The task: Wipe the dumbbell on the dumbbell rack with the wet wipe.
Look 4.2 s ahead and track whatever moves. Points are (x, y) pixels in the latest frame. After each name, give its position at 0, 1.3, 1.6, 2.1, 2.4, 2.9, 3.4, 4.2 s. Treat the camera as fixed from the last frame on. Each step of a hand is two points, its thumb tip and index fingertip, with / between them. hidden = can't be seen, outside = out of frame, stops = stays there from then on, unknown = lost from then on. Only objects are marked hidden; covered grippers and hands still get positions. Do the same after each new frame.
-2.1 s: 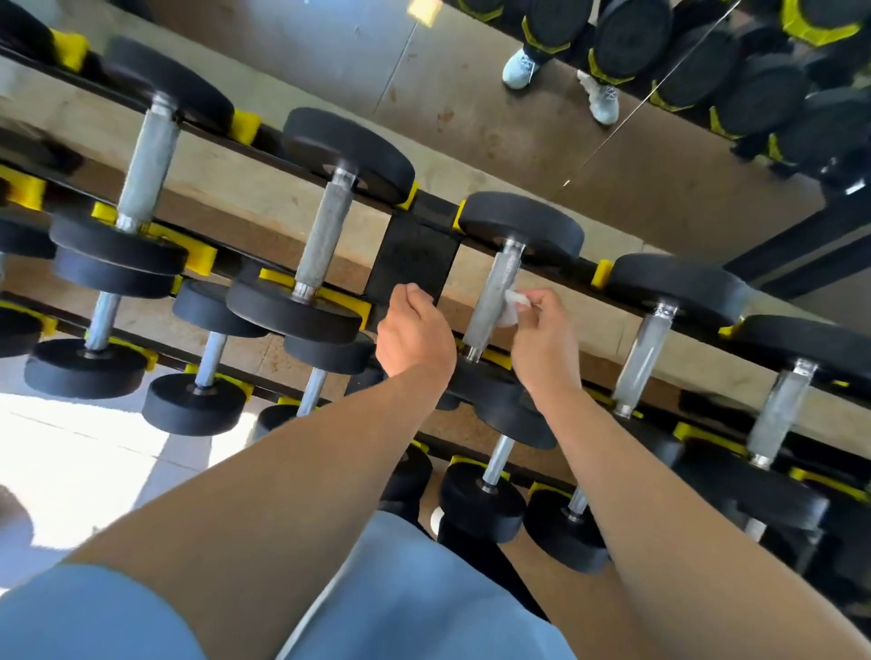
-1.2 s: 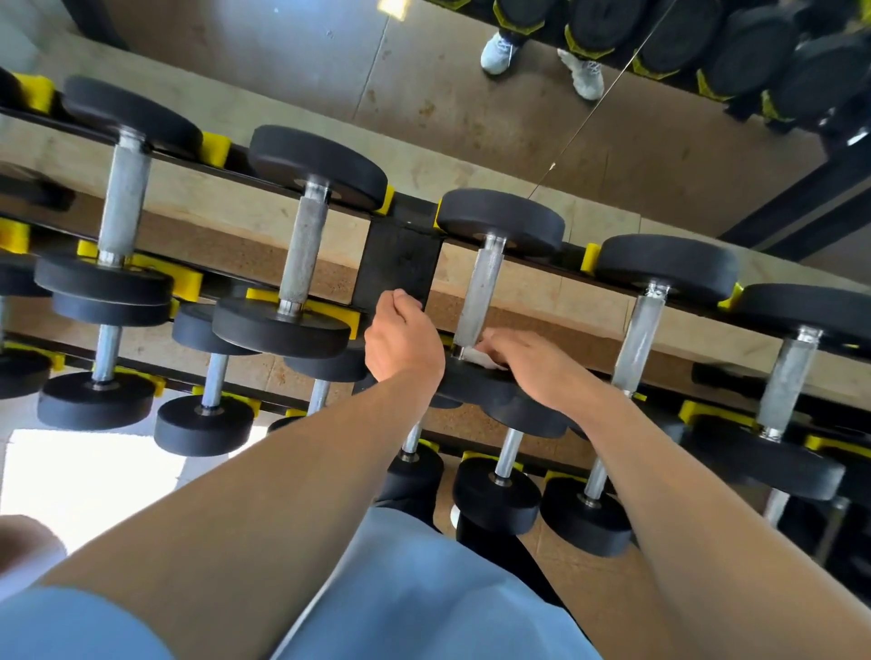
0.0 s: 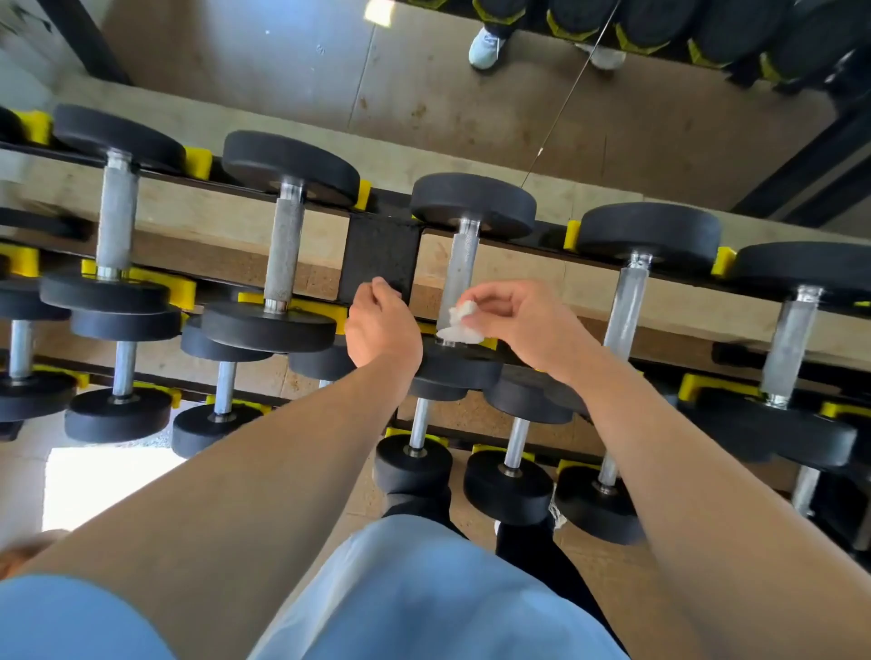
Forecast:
white wet wipe: (460, 324) (675, 432) (659, 426) (643, 389) (632, 401) (611, 388) (642, 404) (697, 435)
crumpled white wet wipe: hidden (634, 475) (600, 465) (539, 450) (565, 461) (558, 437) (597, 450) (664, 488)
left hand: (371, 283)/(396, 296) (637, 404)/(638, 400) (620, 397)/(633, 399) (584, 408)/(574, 388) (618, 405)/(610, 402) (572, 379)/(584, 380) (627, 390)/(631, 400) (689, 421)/(707, 423)
right hand: (464, 315)/(453, 305) (711, 427)/(694, 402) (707, 430)/(676, 394) (667, 413)/(632, 406) (656, 414)/(607, 414) (641, 401)/(634, 394) (644, 426)/(661, 398) (727, 408)/(702, 400)

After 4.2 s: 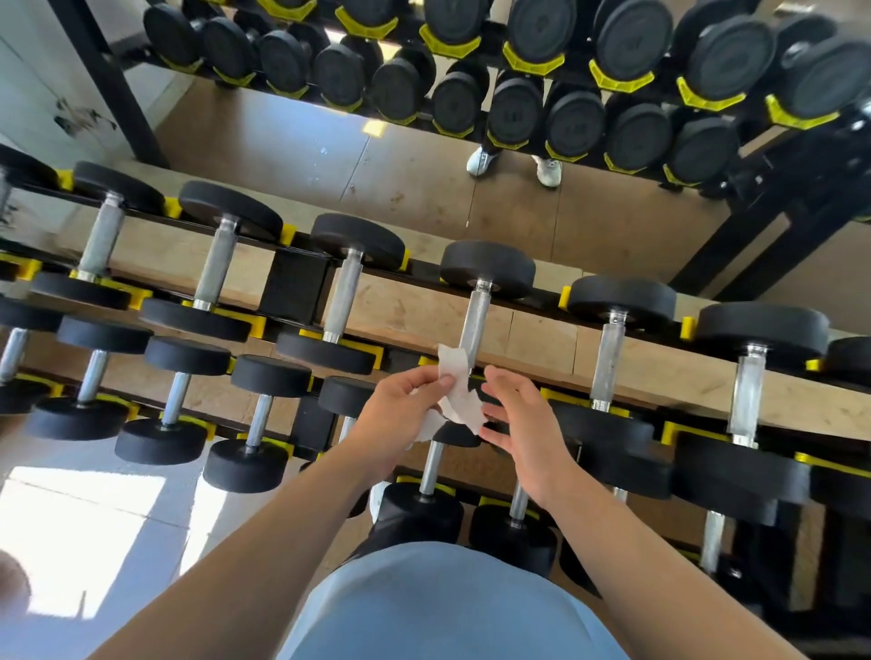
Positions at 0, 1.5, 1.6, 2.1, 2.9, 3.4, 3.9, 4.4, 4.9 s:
white wet wipe: (457, 386) (477, 418) (475, 424) (464, 401) (455, 353) (447, 363) (448, 340) (488, 291) (480, 294)
crumpled white wet wipe: (430, 426) (441, 455) (438, 449) (405, 425) (422, 401) (410, 396) hidden hidden hidden
left hand: (450, 374)/(466, 379) (475, 414)/(465, 431) (479, 416)/(476, 420) (445, 379)/(441, 390) (435, 341)/(447, 348) (428, 346)/(437, 352) (417, 317)/(421, 324) (428, 322)/(433, 330) (423, 324)/(428, 329)
right hand: (485, 371)/(483, 373) (472, 376)/(467, 354) (467, 378)/(467, 351) (480, 378)/(472, 371) (480, 360)/(478, 353) (458, 371)/(458, 365) (467, 342)/(465, 337) (482, 285)/(472, 297) (469, 286)/(474, 296)

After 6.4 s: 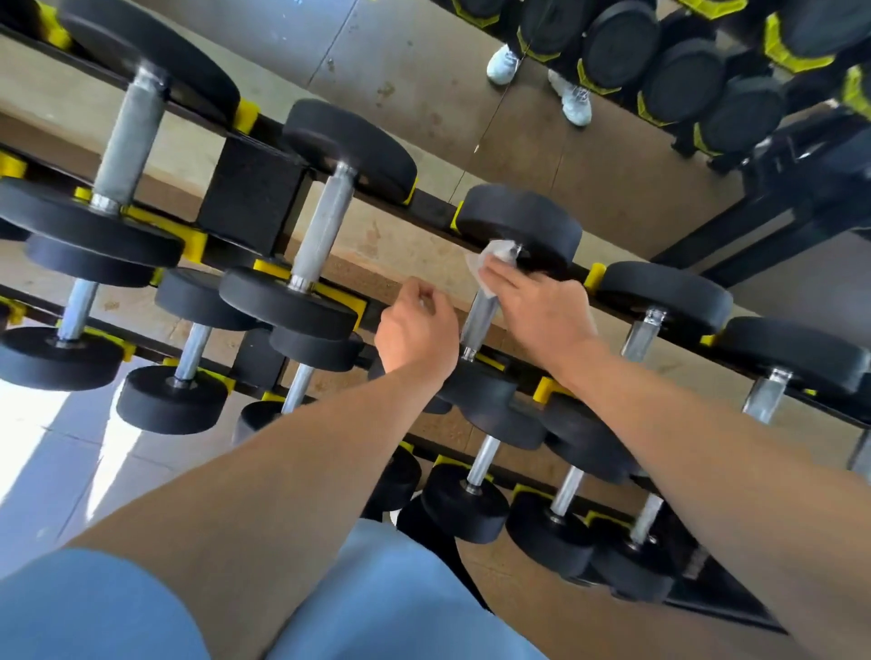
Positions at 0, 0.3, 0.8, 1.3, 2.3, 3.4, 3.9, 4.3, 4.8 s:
white wet wipe: (493, 261) (485, 254) (504, 363) (494, 352) (472, 299) (512, 321) (512, 274) (495, 324) (487, 243)
left hand: (429, 288)/(433, 296) (427, 289)/(433, 295) (420, 270)/(434, 300) stops
right hand: (516, 289)/(491, 265) (507, 284)/(487, 248) (518, 350)/(505, 366) (506, 337)/(495, 360) (502, 329)/(463, 306) (522, 304)/(517, 319) (521, 270)/(511, 277) (504, 344)/(498, 345) (532, 260)/(486, 226)

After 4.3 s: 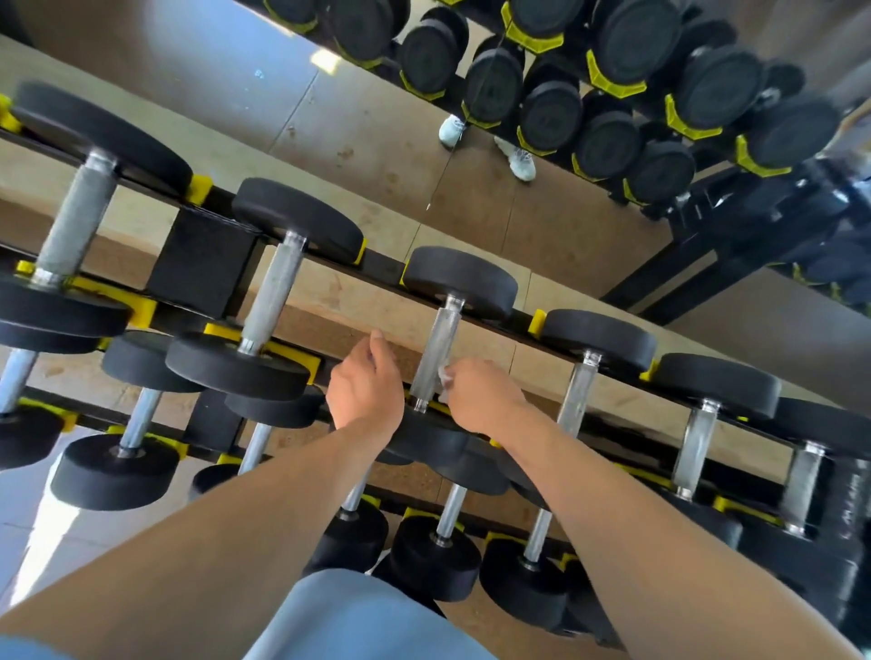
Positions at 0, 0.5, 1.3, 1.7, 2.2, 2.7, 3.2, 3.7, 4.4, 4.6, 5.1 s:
white wet wipe: (445, 374) (429, 301) (478, 423) (549, 426) (599, 455) (677, 529) (704, 483) (627, 405) (609, 380) (587, 377) (589, 380)
left hand: (369, 330)/(393, 359) (363, 332)/(387, 353) (371, 366)/(385, 386) (478, 386)/(470, 390) (588, 442)/(586, 450) (683, 496)/(684, 518) (691, 497)/(692, 510) (577, 389)/(566, 403) (540, 391)/(550, 420) stops
right hand: (454, 393)/(449, 395) (470, 316)/(427, 286) (492, 421)/(478, 426) (564, 419)/(549, 413) (628, 445)/(604, 445) (671, 521)/(651, 442) (713, 490)/(690, 458) (630, 404)/(626, 402) (615, 369)/(595, 382) (605, 400)/(582, 368) (620, 397)/(589, 365)

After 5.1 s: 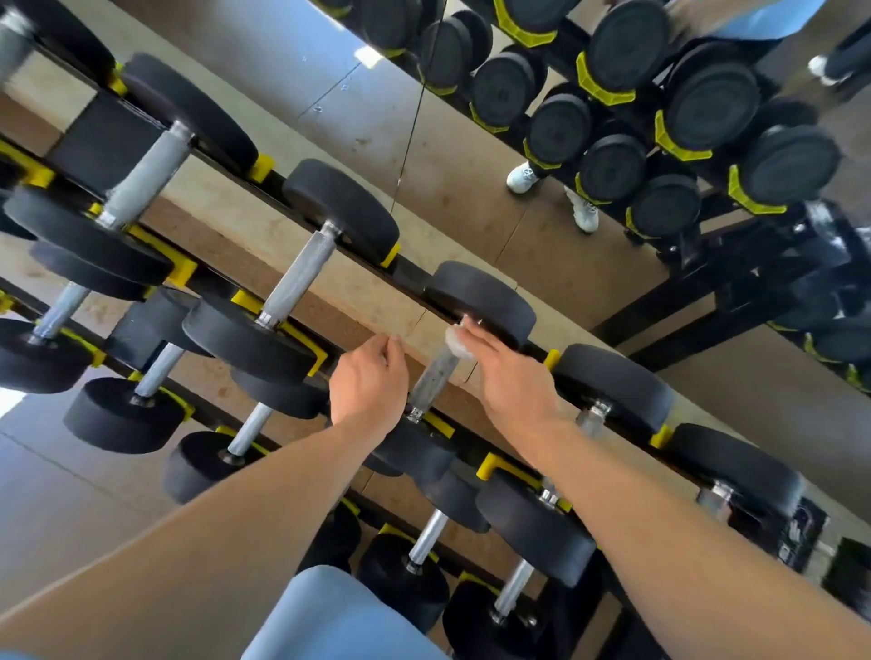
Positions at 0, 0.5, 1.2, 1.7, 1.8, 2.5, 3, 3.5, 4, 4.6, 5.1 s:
white wet wipe: (457, 340) (428, 332) (457, 401) (463, 382) (478, 387) (436, 425) (487, 417) (460, 423) (460, 454) (466, 460) (396, 397)
crumpled white wet wipe: hidden hidden hidden hidden hidden hidden hidden hidden (421, 505) (418, 502) (326, 411)
left hand: (390, 333)/(399, 365) (381, 332)/(394, 361) (381, 331)/(391, 367) (382, 331)/(395, 363) (382, 332)/(395, 365) (384, 334)/(392, 366) (389, 337)/(397, 370) (437, 379)/(433, 427) (454, 440)/(461, 455) (457, 446)/(443, 461) (391, 395)/(366, 397)
right hand: (486, 365)/(461, 325) (441, 360)/(427, 331) (465, 404)/(453, 396) (492, 375)/(475, 374) (498, 381)/(483, 377) (427, 421)/(426, 426) (505, 405)/(483, 399) (479, 412)/(466, 406) (508, 439)/(469, 429) (475, 454)/(470, 446) (410, 401)/(400, 387)

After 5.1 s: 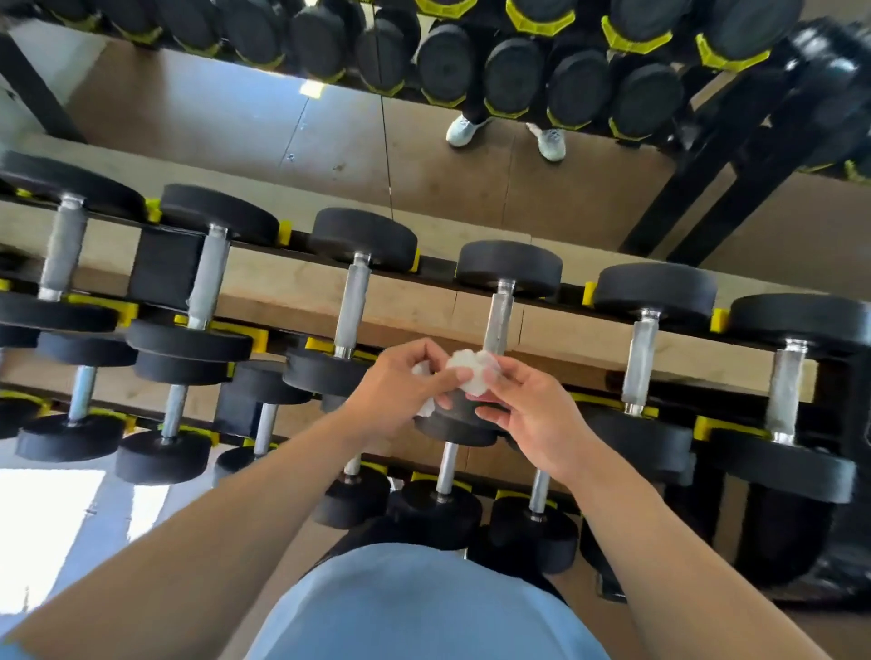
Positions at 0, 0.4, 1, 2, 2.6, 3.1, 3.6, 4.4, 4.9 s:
white wet wipe: (472, 370) (469, 366) (486, 378) (505, 290) (477, 307) (479, 364) (491, 328) (476, 331) (493, 301)
crumpled white wet wipe: (425, 400) (425, 397) (472, 420) hidden hidden hidden hidden hidden hidden
left hand: (468, 369)/(450, 379) (447, 346)/(449, 358) (495, 372)/(482, 368) (452, 334)/(451, 340) (433, 341)/(447, 349) stops
right hand: (485, 369)/(471, 362) (483, 360)/(470, 356) (509, 398)/(494, 368) (503, 294)/(507, 287) (492, 318)/(478, 301) (474, 361)/(479, 375) (504, 334)/(489, 321) (479, 324)/(476, 328) (499, 293)/(487, 290)

